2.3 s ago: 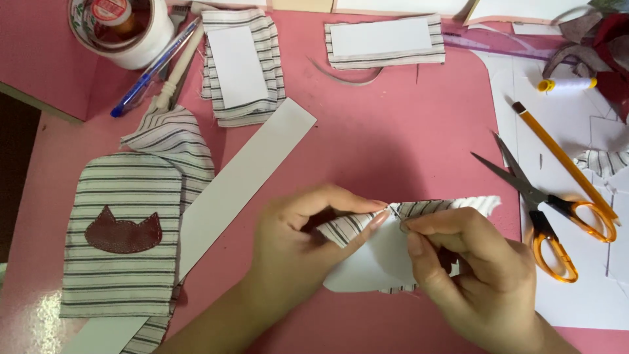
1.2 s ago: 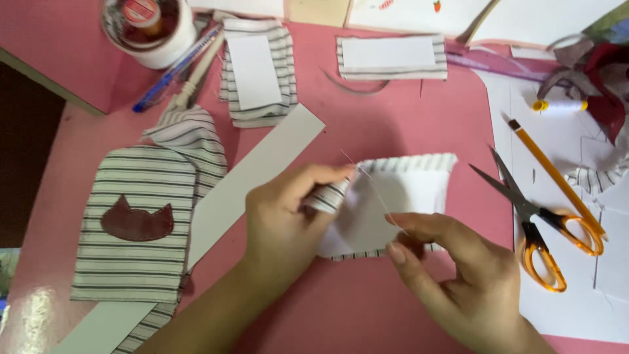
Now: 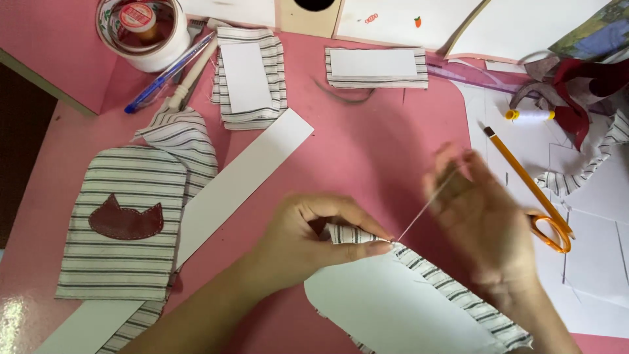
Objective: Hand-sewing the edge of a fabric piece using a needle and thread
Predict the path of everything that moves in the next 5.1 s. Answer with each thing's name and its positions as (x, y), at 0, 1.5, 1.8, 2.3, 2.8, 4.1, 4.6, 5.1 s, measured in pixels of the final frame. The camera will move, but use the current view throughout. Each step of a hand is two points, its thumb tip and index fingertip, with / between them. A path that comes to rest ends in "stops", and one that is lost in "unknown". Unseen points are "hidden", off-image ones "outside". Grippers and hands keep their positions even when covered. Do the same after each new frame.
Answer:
striped fabric piece with white backing: (405, 300) (378, 286) (382, 286) (381, 286) (382, 283) (370, 261) (360, 251) (352, 241)
left hand: (386, 252)/(384, 238) (381, 244)/(386, 229) (381, 226)/(375, 233) (377, 231)/(381, 230) (375, 226)/(376, 226) (344, 230)/(364, 201) (374, 274)/(366, 208) (380, 332)/(356, 200)
right hand: (474, 159)/(469, 159) (391, 241)/(399, 251) (385, 241)/(391, 251) (389, 240)/(392, 249) (389, 234)/(392, 242) (384, 215)/(386, 201) (382, 233)/(402, 222) (394, 293)/(400, 249)

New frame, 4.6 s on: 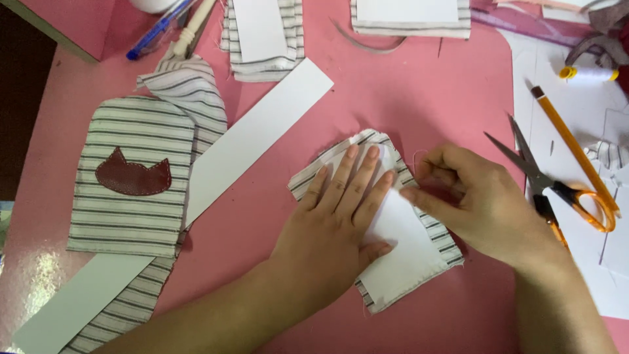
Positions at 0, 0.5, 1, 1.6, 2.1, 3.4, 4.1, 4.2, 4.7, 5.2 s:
striped fabric piece with white backing: (381, 218) (372, 207) (372, 210) (372, 210) (374, 242) (400, 257) (406, 259) (404, 257) (406, 254) (410, 255)
left hand: (395, 243)/(391, 171) (397, 302)/(381, 162) (395, 303)/(381, 160) (349, 156)/(323, 125) (372, 172)/(355, 138) (379, 212)/(388, 212) (402, 188)/(378, 212) (399, 184)/(382, 208) (408, 194)/(400, 194) (400, 193)/(403, 197)
right hand: (407, 199)/(430, 188) (414, 263)/(424, 218) (434, 255)/(449, 202) (398, 191)/(424, 164) (398, 208)/(431, 190) (411, 194)/(442, 194) (408, 204)/(464, 192) (414, 202)/(462, 191) (413, 199)/(470, 189) (416, 201)/(475, 191)

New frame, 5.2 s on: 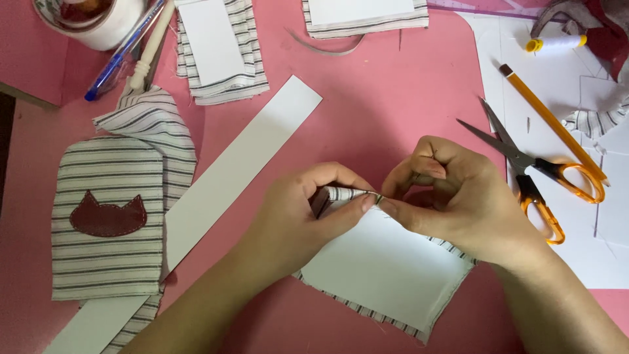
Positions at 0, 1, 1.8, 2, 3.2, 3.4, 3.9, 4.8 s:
striped fabric piece with white backing: (385, 263) (405, 252) (403, 270) (413, 270) (402, 262) (392, 264) (393, 270) (370, 264)
left hand: (367, 200)/(373, 203) (375, 201)/(379, 200) (394, 254)/(390, 244) (394, 254)/(393, 239) (402, 257)/(401, 239) (399, 257)/(396, 238) (389, 238)/(381, 226) (358, 198)/(360, 197)
right hand: (387, 205)/(443, 188) (443, 165)/(472, 154) unknown

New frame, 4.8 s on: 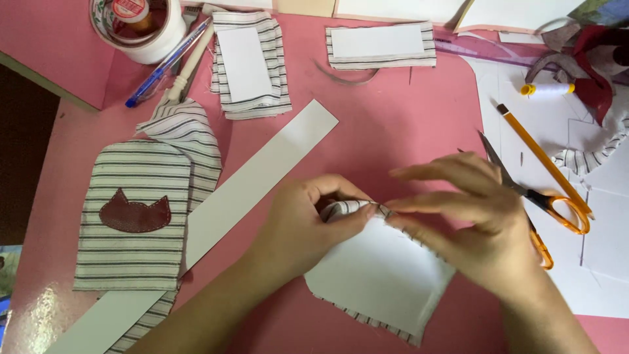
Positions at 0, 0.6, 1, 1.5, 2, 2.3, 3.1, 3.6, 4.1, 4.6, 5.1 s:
striped fabric piece with white backing: (379, 270) (362, 225) (368, 231) (379, 242) (380, 237) (385, 238) (362, 198) (384, 242) (371, 298) (389, 291) (386, 312)
sewing needle with white thread: hidden hidden hidden (386, 199) (388, 202) (389, 207) (333, 149) (361, 178) (398, 241) (407, 225) (536, 167)
left hand: (372, 211)/(373, 210) (334, 168)/(336, 167) (346, 174)/(348, 171) (371, 199)/(372, 191) (373, 204)/(371, 200) (371, 221)/(381, 214) (329, 168)/(331, 169) (354, 188)/(351, 178) (382, 248)/(378, 233) (390, 251)/(385, 242) (391, 264)/(389, 254)

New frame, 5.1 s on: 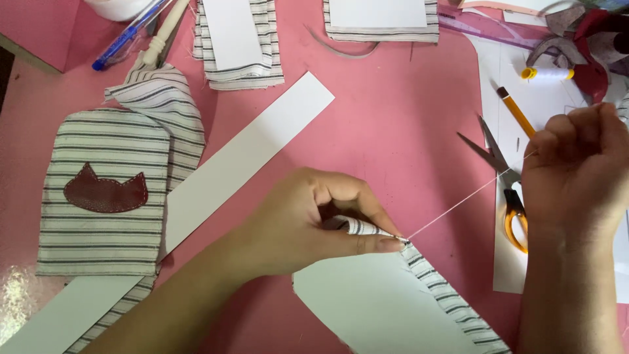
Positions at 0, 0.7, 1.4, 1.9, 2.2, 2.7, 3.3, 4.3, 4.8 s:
striped fabric piece with white backing: (388, 300) (378, 269) (390, 259) (390, 256) (393, 256) (393, 255) (424, 250) (427, 250) (419, 253)
sewing needle with white thread: (536, 151) hidden hidden hidden hidden hidden (463, 140) hidden hidden
left hand: (394, 249)/(392, 238) (374, 213)/(384, 205) (383, 202)/(383, 204) (382, 200)/(383, 201) (390, 208)/(387, 202) (385, 202)/(386, 203) (406, 217)/(408, 210) (411, 228)/(414, 218) (406, 227)/(409, 216)
right hand: (598, 104)/(599, 125) (393, 218)/(397, 220) (391, 207)/(395, 214) (392, 206)/(391, 205) (394, 207)/(399, 211) (394, 205)/(397, 209) (477, 159)/(454, 132) (448, 186)/(426, 217) (432, 190)/(418, 214)

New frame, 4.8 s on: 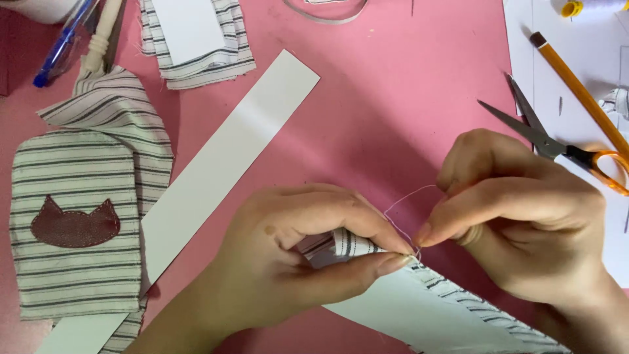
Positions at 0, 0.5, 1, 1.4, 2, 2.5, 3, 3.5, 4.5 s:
striped fabric piece with white backing: (423, 307) (424, 312) (410, 309) (403, 294) (367, 271) (358, 253) (366, 259) (363, 263) (357, 262)
left hand: (404, 265)/(406, 251) (392, 258)/(395, 251) (369, 227)/(364, 221) (364, 202)/(364, 202) (340, 189)/(348, 186) (325, 169)/(331, 165) (339, 184)/(343, 173) (351, 191)/(355, 183) (347, 183)/(351, 191)
right hand: (441, 198)/(423, 233) (403, 220)/(409, 237) (402, 208)/(392, 173) (424, 172)/(417, 121) (617, 206)/(606, 213) outside outside (418, 200)/(401, 194) (393, 204)/(378, 201)

